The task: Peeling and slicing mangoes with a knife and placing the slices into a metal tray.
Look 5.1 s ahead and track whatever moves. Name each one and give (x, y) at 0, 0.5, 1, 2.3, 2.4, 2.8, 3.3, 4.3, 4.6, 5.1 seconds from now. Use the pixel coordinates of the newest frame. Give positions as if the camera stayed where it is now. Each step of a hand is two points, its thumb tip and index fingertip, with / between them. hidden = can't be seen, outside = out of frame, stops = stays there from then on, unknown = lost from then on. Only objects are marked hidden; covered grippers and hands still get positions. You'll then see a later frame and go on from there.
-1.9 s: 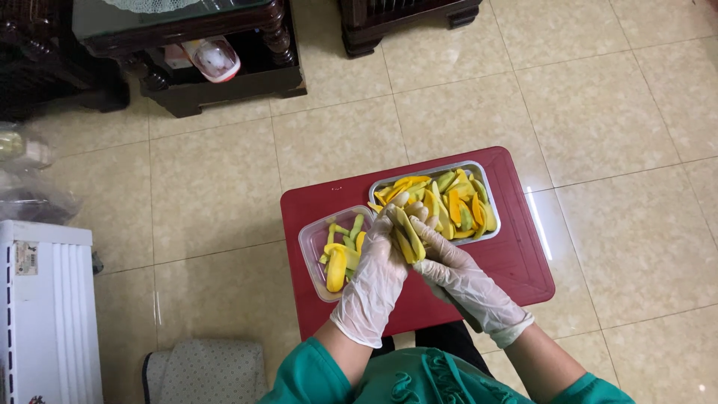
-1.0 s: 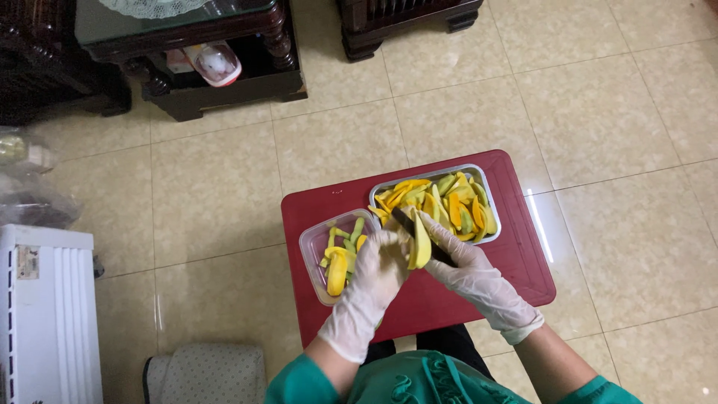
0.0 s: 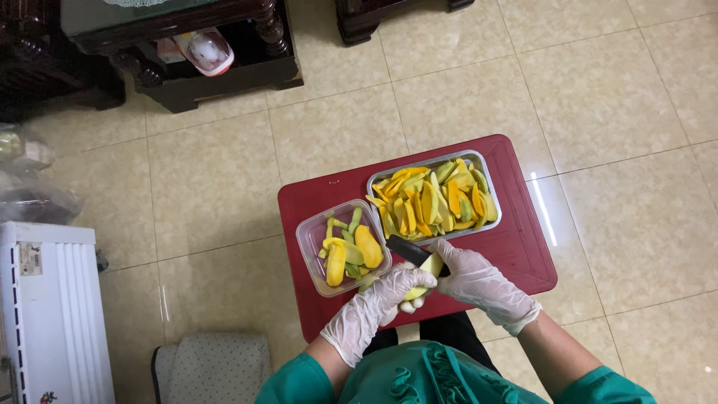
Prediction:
dark-bladed knife: (439, 267) (450, 266) (534, 255) (489, 202) (489, 202) (492, 210) (492, 213) (492, 207) (500, 210) (485, 232)
pale yellow-green mango piece: (423, 277) (429, 276) (405, 235) hidden hidden hidden hidden hidden hidden hidden
broad yellow-green mango piece: (348, 251) (348, 251) (348, 251) (348, 251) (348, 251) (348, 251) (342, 252) (337, 246) (331, 246) (346, 254)
left hand: (437, 281)/(431, 279) (439, 281)/(434, 278) (420, 236)/(414, 231) (473, 230)/(465, 214) (467, 242)/(461, 223) (409, 243)/(412, 236) (357, 252)/(340, 246) (363, 256)/(338, 228) (353, 251)/(337, 238) (338, 251)/(318, 242)
right hand: (434, 284)/(426, 252) (449, 282)/(432, 229) (519, 253)/(513, 218) (468, 192)/(473, 178) (474, 196)/(474, 177) (477, 203)/(478, 184) (477, 206)/(482, 189) (475, 203)/(478, 182) (484, 203)/(493, 184) (466, 222)/(470, 198)

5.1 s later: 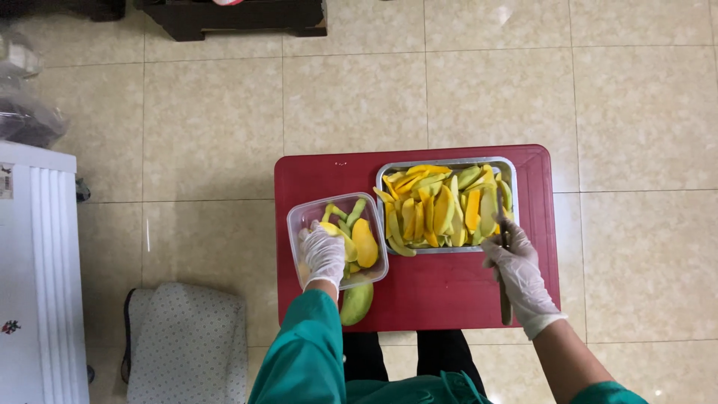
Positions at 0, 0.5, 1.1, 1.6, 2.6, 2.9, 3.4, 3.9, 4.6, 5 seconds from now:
dark-bladed knife: (504, 258) (435, 291) (398, 291) (418, 301) (450, 271) (440, 269) (435, 292) (518, 264) (522, 301) (523, 303)
broad yellow-green mango piece: (342, 241) (348, 247) (356, 211) (383, 215) (425, 256) (418, 266) (411, 292) (407, 293) hidden hidden
left hand: (335, 238)/(315, 223) (345, 236)/(343, 227) (342, 196)/(342, 153) (360, 173)/(366, 146) (436, 223)/(430, 201) (453, 262)/(437, 232) (434, 303)/(426, 297) (423, 314)/(429, 270) (409, 210)/(404, 188) (395, 223)/(385, 194)
right hand: (485, 242)/(496, 215) (405, 264)/(410, 237) (388, 304)/(389, 246) (409, 317)/(412, 246) (429, 281)/(446, 213) (441, 284)/(436, 226) (442, 310)/(427, 251) (507, 282)/(508, 230) (506, 292)/(500, 264) (509, 297)/(503, 270)

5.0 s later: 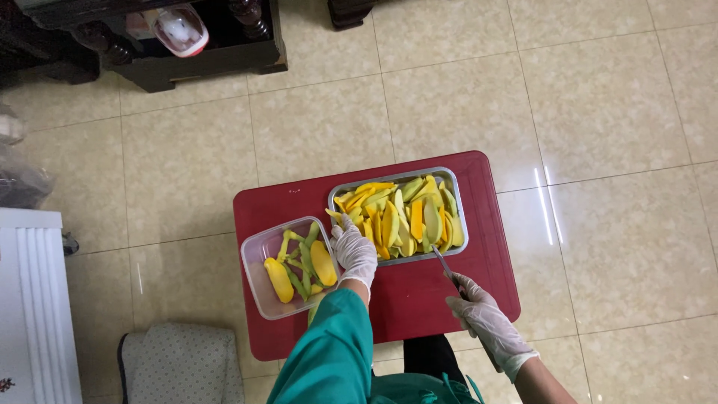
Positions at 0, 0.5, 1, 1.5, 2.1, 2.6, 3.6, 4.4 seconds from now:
dark-bladed knife: (463, 303) (455, 303) (430, 293) (421, 295) (399, 300) (317, 312) (287, 317) (328, 284)
broad orange mango piece: (323, 263) (323, 263) (323, 263) (318, 254) (306, 265) (257, 253) (280, 279) (275, 322)
left hand: (351, 241)/(339, 215) (357, 240)/(344, 227) (315, 261)/(310, 254) (330, 254)/(314, 252) (316, 254)/(304, 237) (274, 241)/(263, 205) (282, 236)/(292, 225) (287, 278)/(300, 246)
right hand: (448, 299)/(444, 274) (439, 296)/(438, 265) (416, 283)/(414, 251) (407, 291)/(405, 262) (376, 288)/(382, 248) (309, 324)/(311, 271) (273, 331)/(284, 255) (324, 297)/(310, 251)

